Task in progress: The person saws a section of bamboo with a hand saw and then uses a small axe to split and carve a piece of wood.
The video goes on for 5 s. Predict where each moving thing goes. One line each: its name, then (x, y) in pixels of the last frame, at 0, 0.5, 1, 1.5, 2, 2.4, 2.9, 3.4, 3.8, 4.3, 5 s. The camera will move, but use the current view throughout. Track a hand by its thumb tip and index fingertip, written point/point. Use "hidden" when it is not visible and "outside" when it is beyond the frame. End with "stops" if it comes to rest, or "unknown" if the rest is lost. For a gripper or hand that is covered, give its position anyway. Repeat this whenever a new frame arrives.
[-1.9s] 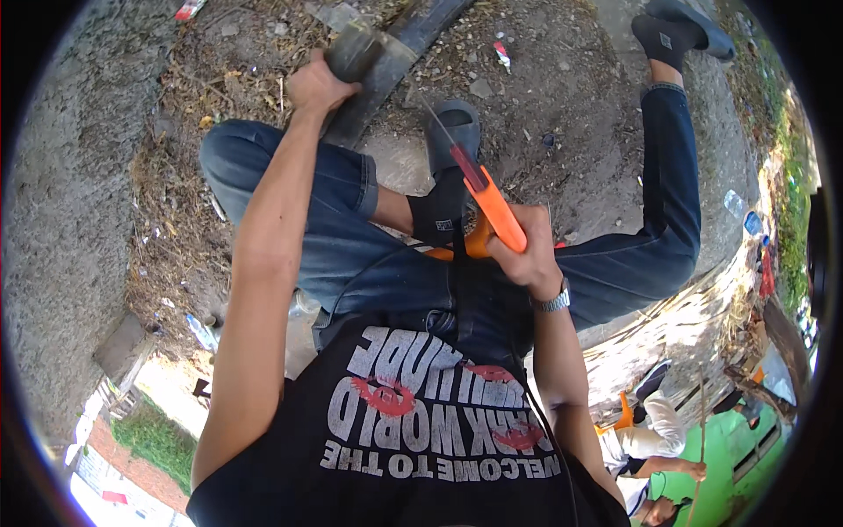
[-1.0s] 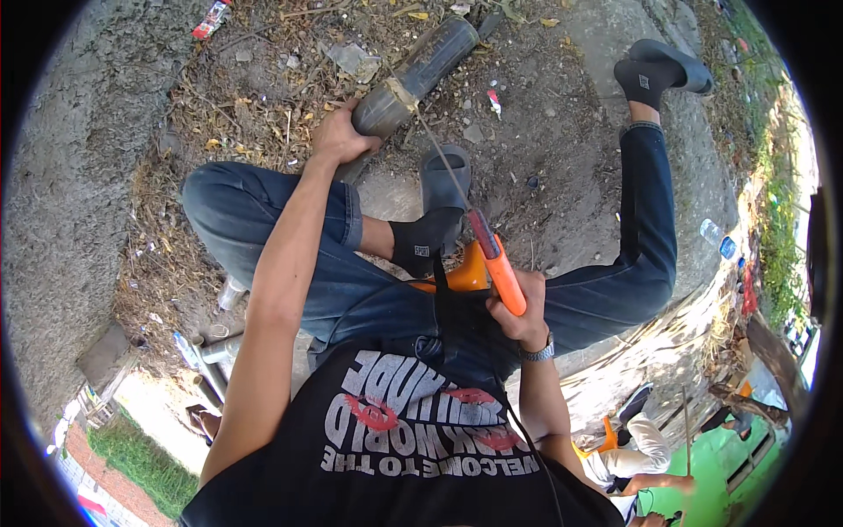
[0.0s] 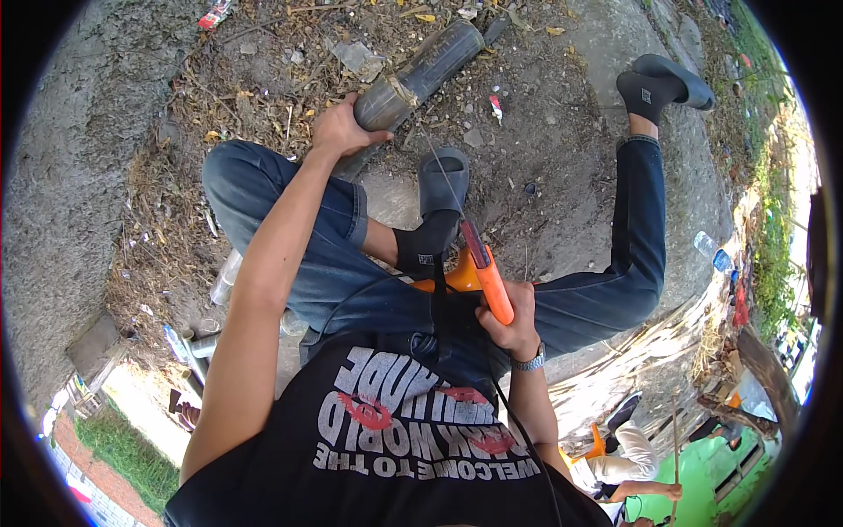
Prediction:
hand saw with orange handle: (466, 224) (470, 218) (470, 201) (471, 233) (587, 233) (728, 377) (676, 516) (571, 174) (516, 166) (537, 173) (525, 177)
bamboo pole with jagged cut end: (353, 136) (355, 131) (364, 130) (368, 121) (358, 119) (344, 124) (333, 119) (346, 118) (349, 119) (349, 122) (335, 122)
left hand: (388, 135)/(356, 97) (390, 133)/(359, 97) (396, 132)/(367, 94) (394, 125)/(365, 83) (386, 124)/(356, 77) (375, 126)/(344, 82) (370, 128)/(338, 82) (377, 128)/(342, 80) (376, 128)/(344, 82) (374, 128)/(345, 84) (363, 128)/(330, 88)
right hand: (481, 307)/(490, 303) (486, 300)/(493, 296) (495, 276)/(500, 271) (493, 303)/(495, 297) (577, 327)/(575, 326) (692, 413)/(686, 410) (654, 488)/(651, 484) (537, 224)/(535, 232) (489, 206)/(490, 213) (500, 208)/(500, 214) (493, 202)/(492, 208)

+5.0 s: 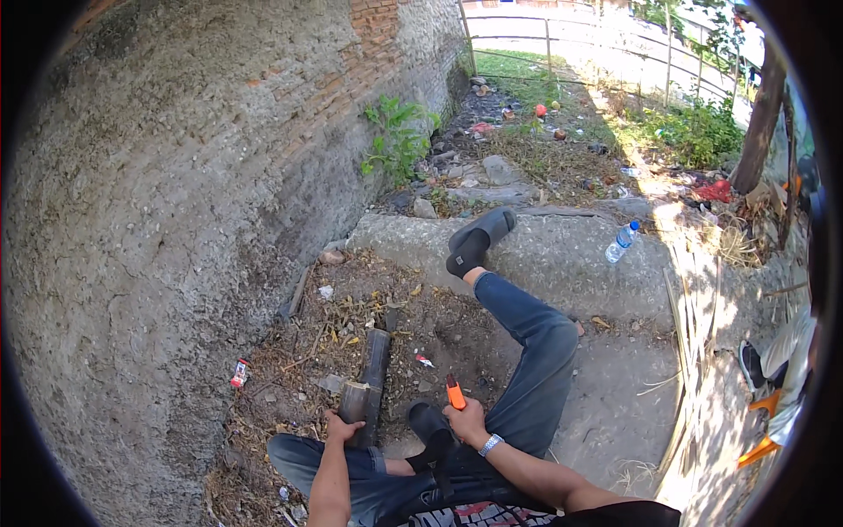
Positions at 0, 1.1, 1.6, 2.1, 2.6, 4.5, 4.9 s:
hand saw with orange handle: (450, 375) (448, 375) (448, 377) (443, 376) (435, 381) (403, 413) (359, 387)
bamboo pole with jagged cut end: (345, 424) (345, 423) (347, 426) (353, 422) (364, 430) (358, 415) (347, 409)
left hand: (363, 420)/(331, 405) (363, 420)/(328, 408) (366, 426)/(334, 411) (368, 420)/(342, 410) (381, 429)/(354, 417) (379, 408)/(356, 394) (373, 402)/(348, 389)
right hand: (446, 402)/(451, 406) (441, 405)/(449, 407) (447, 409)/(452, 411) (449, 411)/(454, 412) (452, 422)/(455, 420) (420, 434)/(425, 430) (407, 433)/(413, 429)

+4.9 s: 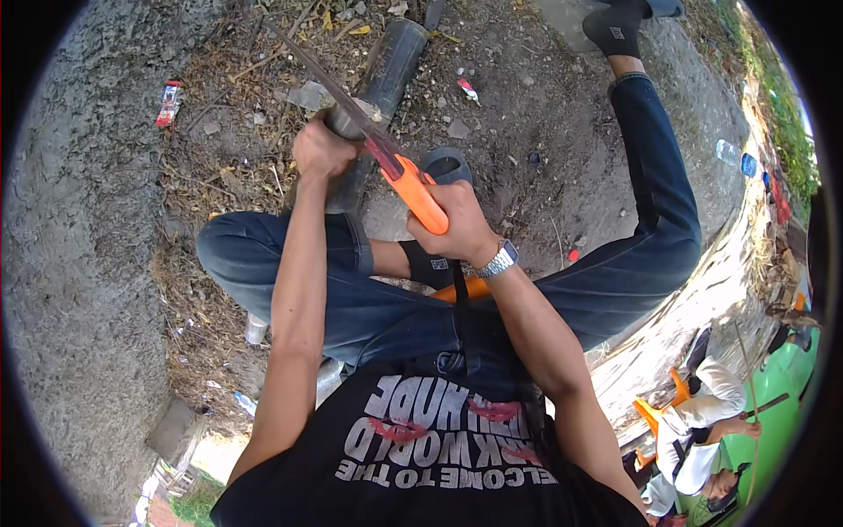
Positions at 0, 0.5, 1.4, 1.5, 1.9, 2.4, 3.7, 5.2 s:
hand saw with orange handle: (369, 132) (482, 105) (805, 204) hidden (707, 80) (732, 114) (488, 204) (519, 196)
bamboo pole with jagged cut end: (331, 148) (330, 141) (327, 130) (327, 129) (326, 124) (300, 134) (354, 179) (295, 169)
left hand: (375, 143)/(336, 112) (349, 124)/(306, 102) (162, 123)/(163, 101) (219, 117)/(214, 111) (340, 132)/(298, 126) (314, 125)/(269, 106) (267, 239)/(265, 235) (328, 159)/(284, 134)
right hand: (438, 241)/(449, 235) (533, 184)/(537, 181) (777, 338)/(783, 304) unknown

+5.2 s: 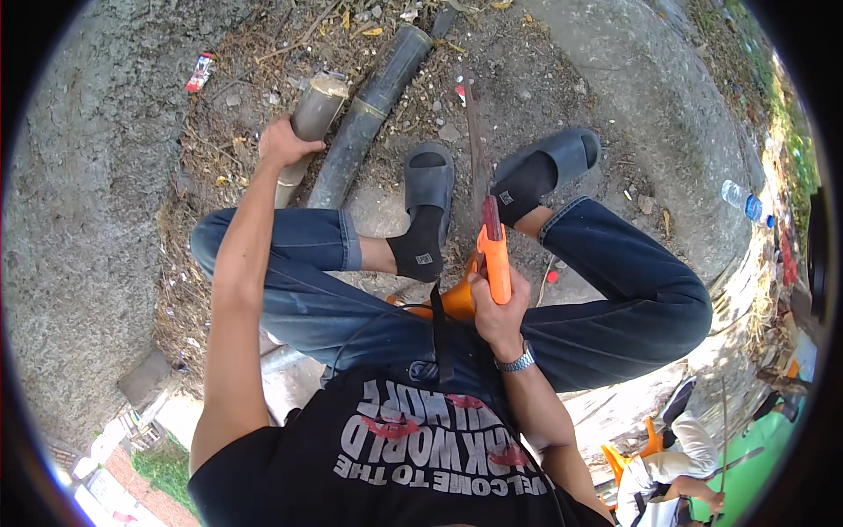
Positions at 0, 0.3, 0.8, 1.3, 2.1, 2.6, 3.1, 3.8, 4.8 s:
hand saw with orange handle: (485, 195) (472, 193) (484, 193) (450, 189) (426, 187) (425, 181) (427, 185) (457, 198) (381, 121)
bamboo pole with jagged cut end: (298, 148) (364, 158) (368, 156) (361, 161) (339, 161) (349, 164) (333, 165) stops
left hand: (327, 143)/(294, 116) (394, 163)/(360, 129) (398, 153)/(360, 125) (389, 158)/(354, 131) (371, 158)/(334, 138) (380, 159)/(340, 141) (360, 154)/(323, 138) (358, 156)/(324, 139) (352, 163)/(320, 145)
right hand: (475, 273)/(478, 272) (474, 270)/(476, 267) (487, 275)/(491, 265) (471, 271)/(474, 261) (452, 260)/(461, 256) (454, 260)/(461, 256) (465, 257)/(468, 250) (496, 266)/(504, 261) (444, 181)/(456, 177)

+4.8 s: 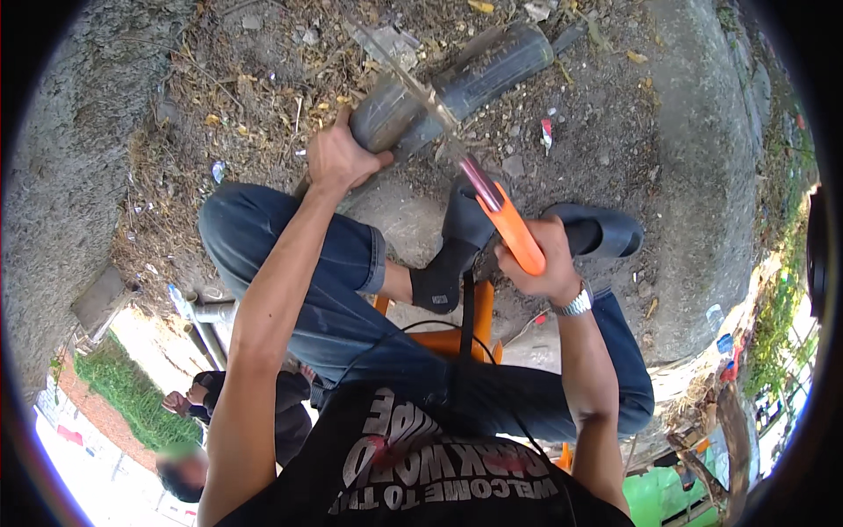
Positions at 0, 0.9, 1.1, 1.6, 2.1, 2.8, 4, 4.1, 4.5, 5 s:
hand saw with orange handle: (461, 155) (559, 251) (581, 244) (548, 264) (515, 256) (682, 196) (666, 165) stops
bamboo pole with jagged cut end: (352, 149) (344, 144) (349, 143) (374, 144) (376, 143) (333, 225) (333, 225) (333, 225) (333, 225) (379, 148)
small axe with wooden handle: hidden hidden hidden hidden hidden (231, 422) (410, 475) (425, 481) (448, 408) (527, 201)
left hand: (387, 158)/(350, 118) (379, 150)/(342, 106) (385, 153)/(350, 108) (407, 159)/(380, 104) (415, 157)/(380, 95) (337, 294)/(281, 229) (400, 386)/(383, 370) (420, 385)/(403, 373) (498, 338)/(507, 301) (428, 145)/(391, 91)
right hand: (509, 262)/(522, 263) (566, 331)/(568, 324) (574, 333)/(581, 329) (520, 342)/(535, 330) (529, 334)/(523, 331) (658, 251)/(675, 243) (419, 451)/(433, 440) (436, 458)/(453, 446) (456, 385)/(471, 338) (512, 207)/(520, 203)

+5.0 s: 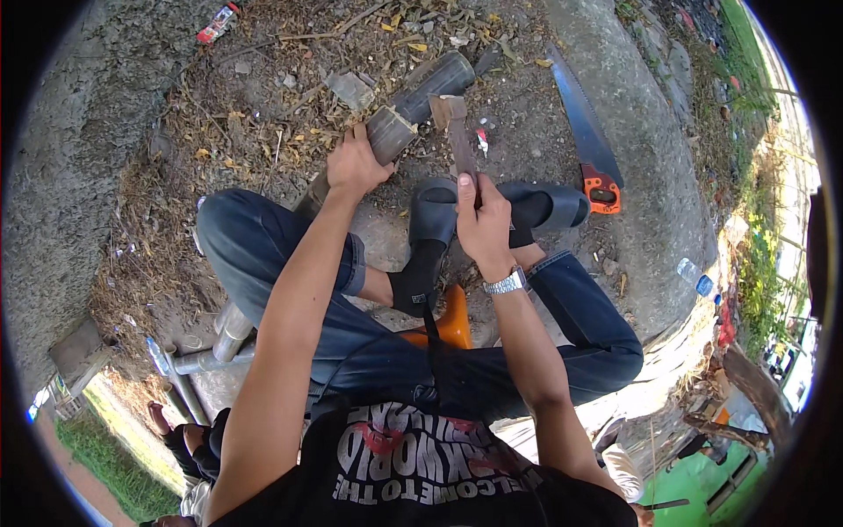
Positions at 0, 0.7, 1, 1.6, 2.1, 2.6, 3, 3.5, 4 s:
bamboo pole with jagged cut end: (349, 167) (361, 168) (351, 162) (359, 163) (350, 166) (350, 158) (355, 163) (345, 151) (355, 150)
small axe with wooden handle: (461, 152) (459, 158) (573, 112) (460, 157) (464, 136) (508, 127) (464, 154) (455, 106) (459, 125)
left hand: (388, 163)/(356, 122) (392, 167)/(365, 133) (384, 161)/(357, 126) (391, 166)/(364, 127) (385, 164)/(357, 125) (377, 166)/(355, 122) (389, 161)/(360, 113) (374, 154)/(345, 113) (380, 157)/(353, 121)
right hand: (457, 177)/(465, 181) (460, 168)/(466, 171) (532, 145)/(518, 147) (466, 162)/(475, 165) (456, 157)/(464, 158) (487, 147)/(488, 156) (458, 170)/(469, 178) (437, 134)/(450, 137) (442, 142)/(453, 141)

